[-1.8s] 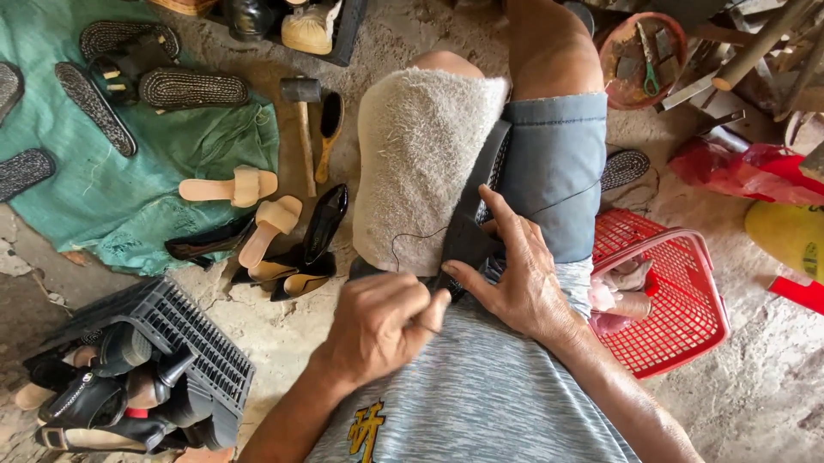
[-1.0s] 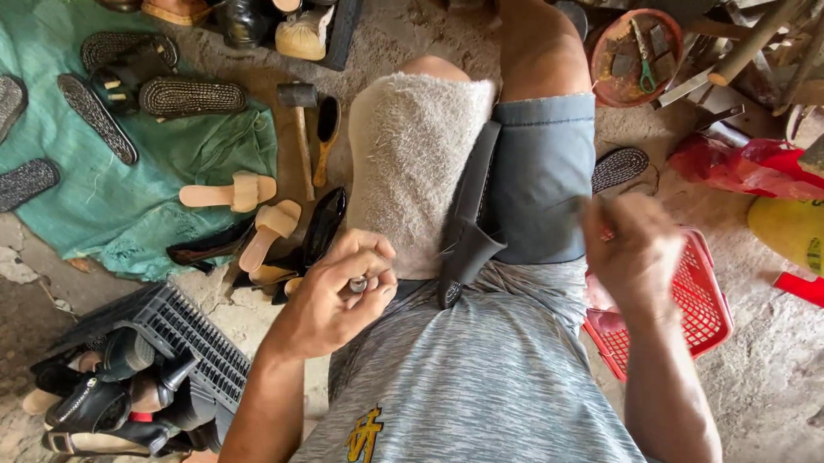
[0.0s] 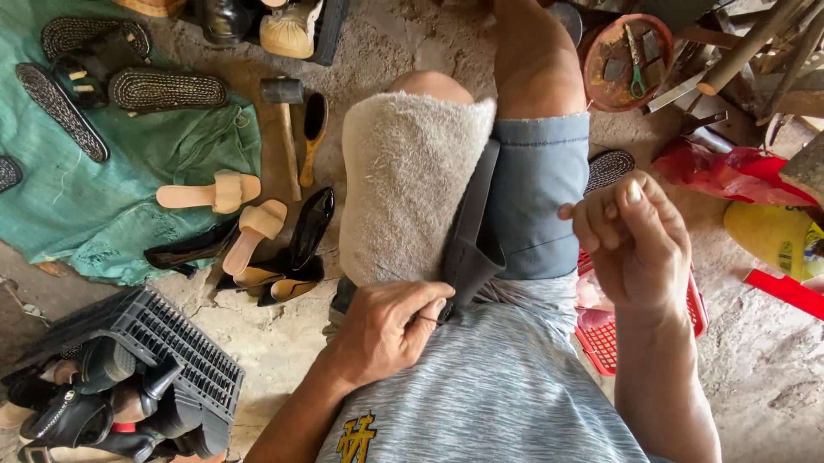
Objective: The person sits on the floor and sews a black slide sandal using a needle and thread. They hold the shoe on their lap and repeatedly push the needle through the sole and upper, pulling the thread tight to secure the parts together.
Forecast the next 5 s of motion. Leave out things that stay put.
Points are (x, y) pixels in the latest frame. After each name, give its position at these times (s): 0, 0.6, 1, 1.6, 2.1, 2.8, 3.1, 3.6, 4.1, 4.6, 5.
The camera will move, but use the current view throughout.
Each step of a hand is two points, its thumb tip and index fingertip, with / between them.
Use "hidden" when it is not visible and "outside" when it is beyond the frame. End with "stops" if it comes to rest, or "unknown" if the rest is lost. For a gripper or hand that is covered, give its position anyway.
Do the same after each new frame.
sewing awl needle: (425, 318) (444, 318) (438, 276) stops
black thread: (534, 244) (445, 258) (394, 267) (394, 267) (394, 267) (394, 267) (394, 267) (526, 244) (635, 273) hidden hidden
left hand: (437, 300)/(450, 292) (439, 295)/(451, 290) (402, 316)/(416, 279) (400, 318)/(421, 289) (393, 309)/(429, 278) (408, 291)/(445, 268) (395, 298)/(433, 273) (397, 307)/(429, 277) (401, 306)/(433, 280) (406, 301)/(431, 277) (420, 285)/(441, 284)
right hand: (630, 190)/(620, 220) (618, 110)/(623, 148) (472, 292)/(481, 254) (472, 289)/(473, 271) (456, 306)/(472, 257) (478, 303)/(490, 244) (654, 190)/(649, 197) (554, 282)/(541, 271) (647, 250)/(636, 267) (478, 267)/(466, 265) (477, 264)/(458, 253)

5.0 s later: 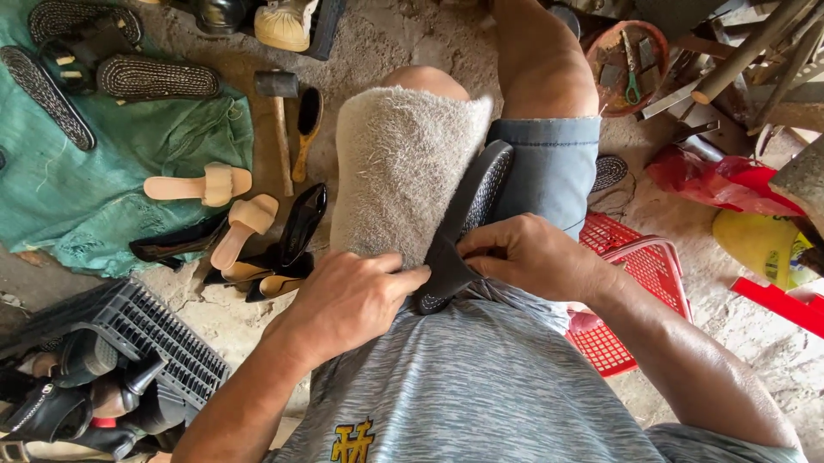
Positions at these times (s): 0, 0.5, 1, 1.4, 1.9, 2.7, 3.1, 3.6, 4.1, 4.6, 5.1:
sewing awl needle: (422, 280) (425, 277) (429, 276) (432, 276) (431, 277) (412, 272) (404, 273) (401, 278) (398, 284) (294, 313) (335, 297)
black thread: hidden hidden hidden (382, 261) (389, 264) (398, 261) (403, 259) (378, 273) (400, 266) (395, 281) (400, 265)
left hand: (407, 285)/(429, 284) (417, 286)/(422, 282) (418, 284)/(425, 283) (421, 287)/(430, 281) (427, 293)/(427, 277) (394, 282)/(403, 277) (408, 278)/(382, 275) (384, 301)/(330, 293) (391, 282)/(401, 272) (349, 306)/(341, 329) (362, 284)/(361, 276)
right hand: (466, 266)/(447, 253) (472, 264)/(450, 253) (471, 264)/(452, 256) (477, 260)/(456, 256) (478, 261)/(461, 268) (488, 258)/(472, 264) (490, 253)/(474, 257) (490, 236)/(508, 243) (438, 287)/(472, 214) (450, 287)/(463, 202) (538, 251)/(550, 273)

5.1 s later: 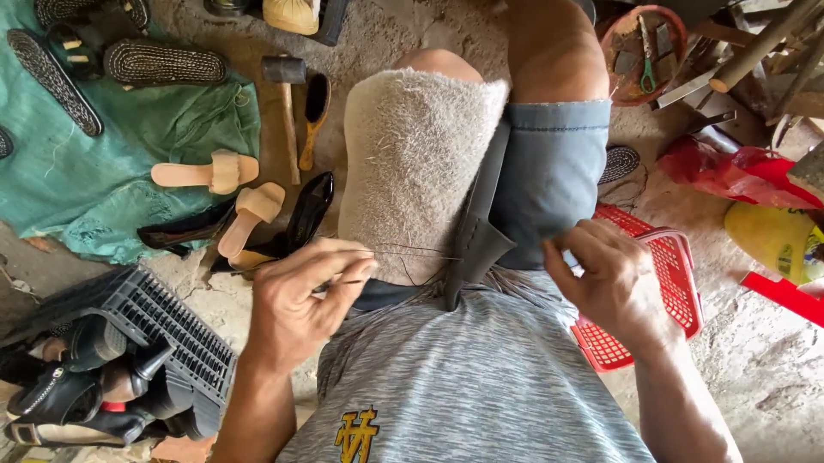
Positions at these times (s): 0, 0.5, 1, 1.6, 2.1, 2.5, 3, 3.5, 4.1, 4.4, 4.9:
black slide sandal: (479, 219) (479, 219) (476, 225) (542, 243) (519, 254) (455, 237) (453, 233) (458, 227) (459, 234) (465, 229) (466, 230)
sewing awl needle: (345, 282) (410, 268) (372, 302) (452, 308) (438, 291) (312, 285) (362, 271) (399, 299) (391, 306) (397, 301) (348, 295)
black thread: (409, 252) (454, 254) (566, 224) hidden hidden hidden (412, 255) hidden hidden hidden (393, 266)
left hand: (372, 269)/(371, 261) (440, 270)/(443, 257) (420, 304)/(413, 254) (439, 286)/(461, 282) (450, 285)/(467, 280) (342, 295)/(345, 307) (381, 272)/(377, 281) (421, 289)/(420, 284) (395, 293)/(403, 292) (402, 284)/(410, 288) (369, 283)/(378, 261)
right hand: (551, 239)/(562, 262) (606, 193)/(614, 179) (471, 279)/(486, 257) (503, 295)/(528, 292) (503, 304)/(524, 298) (453, 278)/(466, 259) (522, 258)/(537, 280) (649, 185)/(645, 219) (483, 262)/(492, 253) (481, 243)/(525, 254) (496, 258)/(492, 245)

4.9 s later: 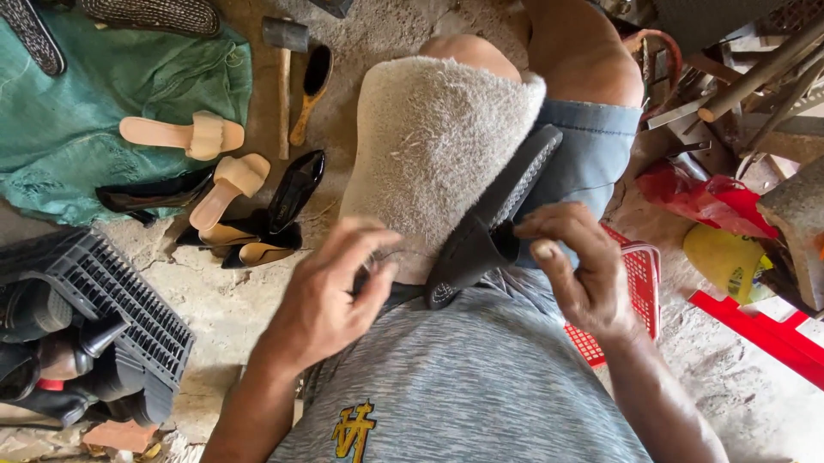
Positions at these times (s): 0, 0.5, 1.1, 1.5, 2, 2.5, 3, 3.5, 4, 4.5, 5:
sewing awl needle: (363, 277) (437, 275) (442, 268) (447, 266) (433, 268) (417, 269) (421, 271) (428, 274) (435, 272) stops
black thread: (399, 252) (398, 244) (398, 244) (398, 244) (398, 244) (389, 246) (381, 248) (372, 251) (408, 254) (363, 244) (366, 244)
left hand: (386, 266)/(399, 244) (392, 306)/(422, 274) (388, 297)/(430, 267) (400, 286)/(442, 264) (410, 272)/(451, 254) (385, 284)/(418, 259) (389, 285)/(421, 265) (397, 293)/(428, 268) (415, 275)/(429, 281) (425, 280)/(432, 271) (425, 284)/(442, 265)
right hand: (521, 251)/(513, 238) (462, 302)/(482, 253) (452, 295)/(486, 237) (449, 295)/(488, 233) (463, 301)/(487, 230) (635, 223)/(630, 215) (570, 267)/(566, 270) (503, 257)/(489, 247) (487, 264)/(467, 261) (490, 262)/(468, 255) (483, 261)/(464, 256)

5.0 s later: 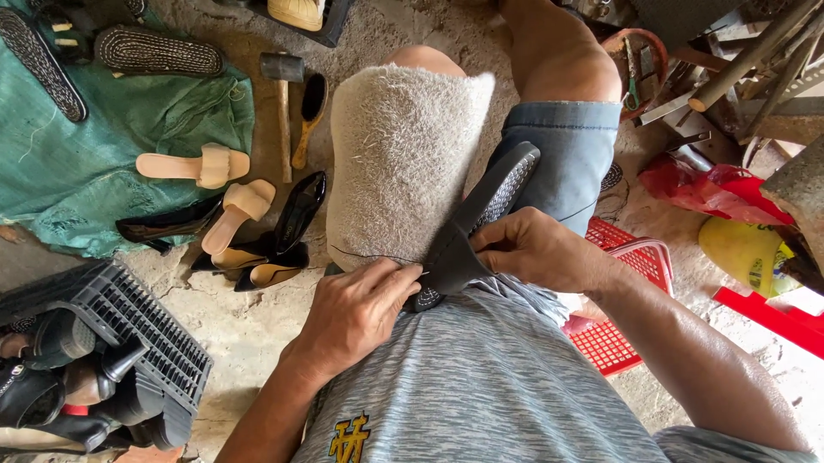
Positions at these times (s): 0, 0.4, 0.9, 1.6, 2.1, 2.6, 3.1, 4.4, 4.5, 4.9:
sewing awl needle: (424, 273) (426, 271) (425, 269) (411, 265) (407, 276) (403, 287) hidden (405, 281) (362, 291) (321, 289)
black thread: (358, 255) (359, 254) (370, 256) (375, 250) (378, 245) (396, 244) hidden (400, 248) (547, 214) (403, 269)
left hand: (412, 287)/(427, 268) (417, 284)/(431, 266) (422, 288)/(420, 269) (413, 272)/(396, 265) (374, 284)/(319, 273) (401, 271)/(400, 253) (375, 305)/(354, 330) (398, 270)/(401, 267) (384, 284)/(385, 281) (352, 300)/(354, 308)
right hand: (467, 261)/(449, 258) (471, 260)/(451, 254) (483, 256)/(468, 259) (483, 233)/(486, 240) (485, 224)/(502, 226) (454, 279)/(479, 198) (421, 289)/(443, 213) (569, 218)/(573, 202) (530, 237)/(525, 219) (545, 223)/(551, 250)

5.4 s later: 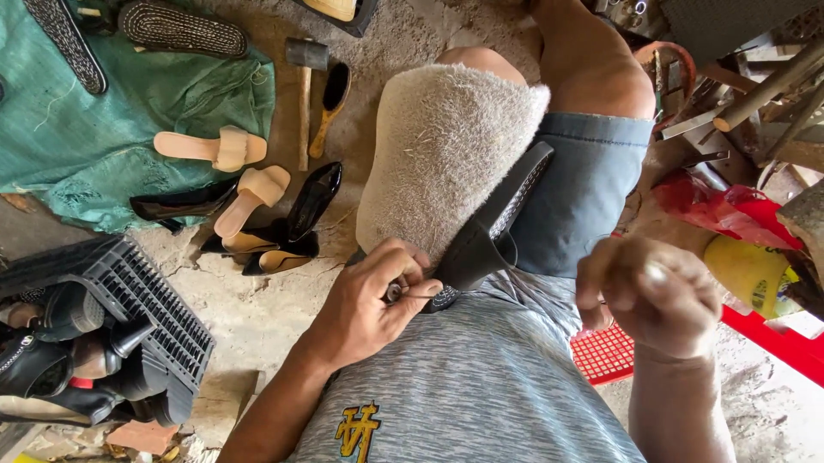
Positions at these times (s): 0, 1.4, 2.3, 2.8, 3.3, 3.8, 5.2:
black slide sandal: (488, 230) (494, 230) (495, 229) (503, 222) (495, 233) (495, 233) (492, 239)
sewing awl needle: (409, 296) hidden (440, 283) (438, 282) stops
black thread: hidden hidden hidden (431, 273) (490, 251) (552, 228) hidden
left hand: (434, 287)/(419, 286) (387, 303)/(405, 270) (395, 309)/(431, 280) (425, 291)/(463, 279) (415, 294)/(437, 276) (411, 292)/(431, 276) (410, 290)/(430, 282)
right hand: (635, 270)/(607, 303) (491, 290)/(518, 246) (449, 296)/(501, 238) (455, 289)/(503, 236) (713, 207)/(730, 194) (567, 242)/(562, 239) (495, 266)/(478, 258)

